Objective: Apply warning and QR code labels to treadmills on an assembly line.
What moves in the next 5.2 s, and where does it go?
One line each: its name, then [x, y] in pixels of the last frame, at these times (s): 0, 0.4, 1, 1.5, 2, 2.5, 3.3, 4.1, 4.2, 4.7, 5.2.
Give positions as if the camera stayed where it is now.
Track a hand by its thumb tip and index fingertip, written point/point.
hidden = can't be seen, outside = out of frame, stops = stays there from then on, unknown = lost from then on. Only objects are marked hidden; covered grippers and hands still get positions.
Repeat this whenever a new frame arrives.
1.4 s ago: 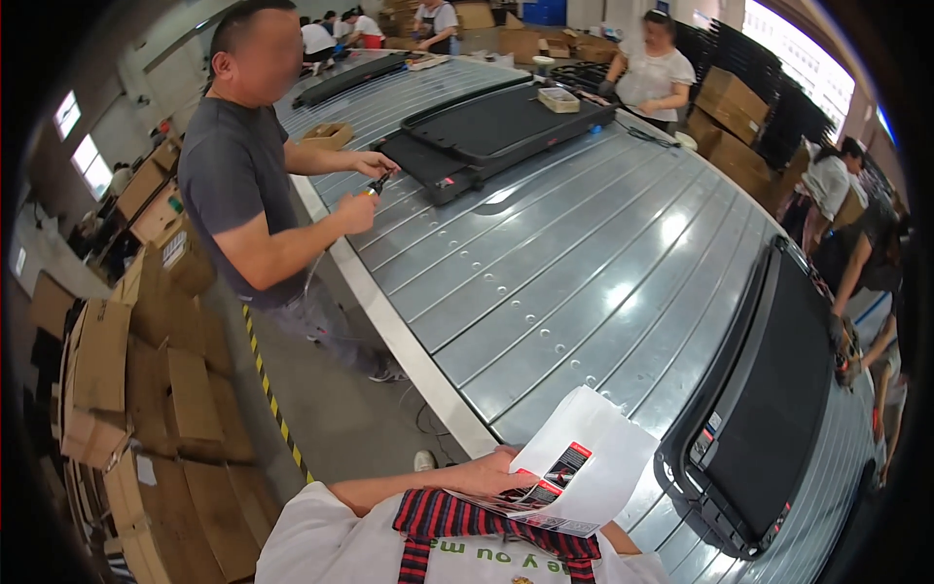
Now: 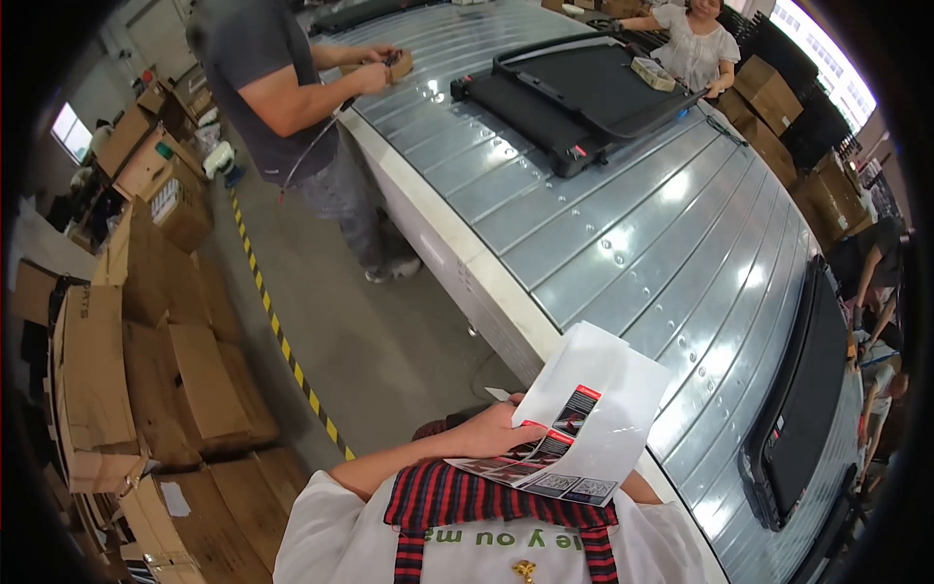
white sticker sheets with warning and QR labels: [576, 420] [576, 342] [574, 214] [522, 206] [538, 184] [543, 176] stops
black and red warning label: hidden hidden hidden [589, 267] [599, 147] [588, 137] [588, 138] [589, 137] [588, 136] [589, 138] [589, 130]
left hand: [547, 433]/[546, 426] [544, 356]/[544, 356] [546, 184]/[553, 189] [517, 184]/[520, 189] [531, 161]/[534, 163] [545, 157]/[546, 159] [544, 159]/[546, 160] [545, 158]/[546, 159] [545, 158]/[545, 158] [547, 160]/[547, 158] [550, 164]/[551, 162]

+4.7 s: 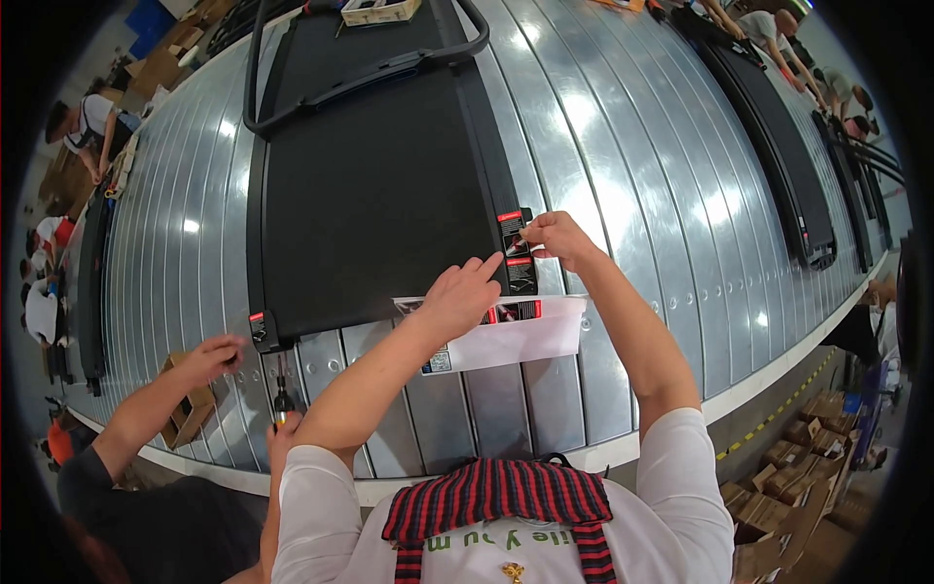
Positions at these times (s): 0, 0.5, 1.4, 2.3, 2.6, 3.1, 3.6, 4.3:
white sticker sheets with warning and QR labels: [502, 331] [503, 330] [497, 329] [384, 441] [417, 454] [446, 463] [287, 478] [341, 458]
black and red warning label: [512, 232] [512, 233] [507, 232] [516, 260] stops
left hand: [483, 302]/[480, 299] [490, 301]/[485, 295] [486, 296]/[486, 294] [379, 485]/[387, 448] [390, 493]/[395, 456] [388, 496]/[399, 469] [345, 516]/[343, 477] [371, 485]/[384, 473]
right hand: [522, 231]/[526, 236] [522, 232]/[526, 235] [506, 207]/[540, 205] [533, 412]/[517, 383] [496, 475]/[483, 450] [537, 467]/[525, 445] [412, 536]/[398, 531] [412, 509]/[405, 499]

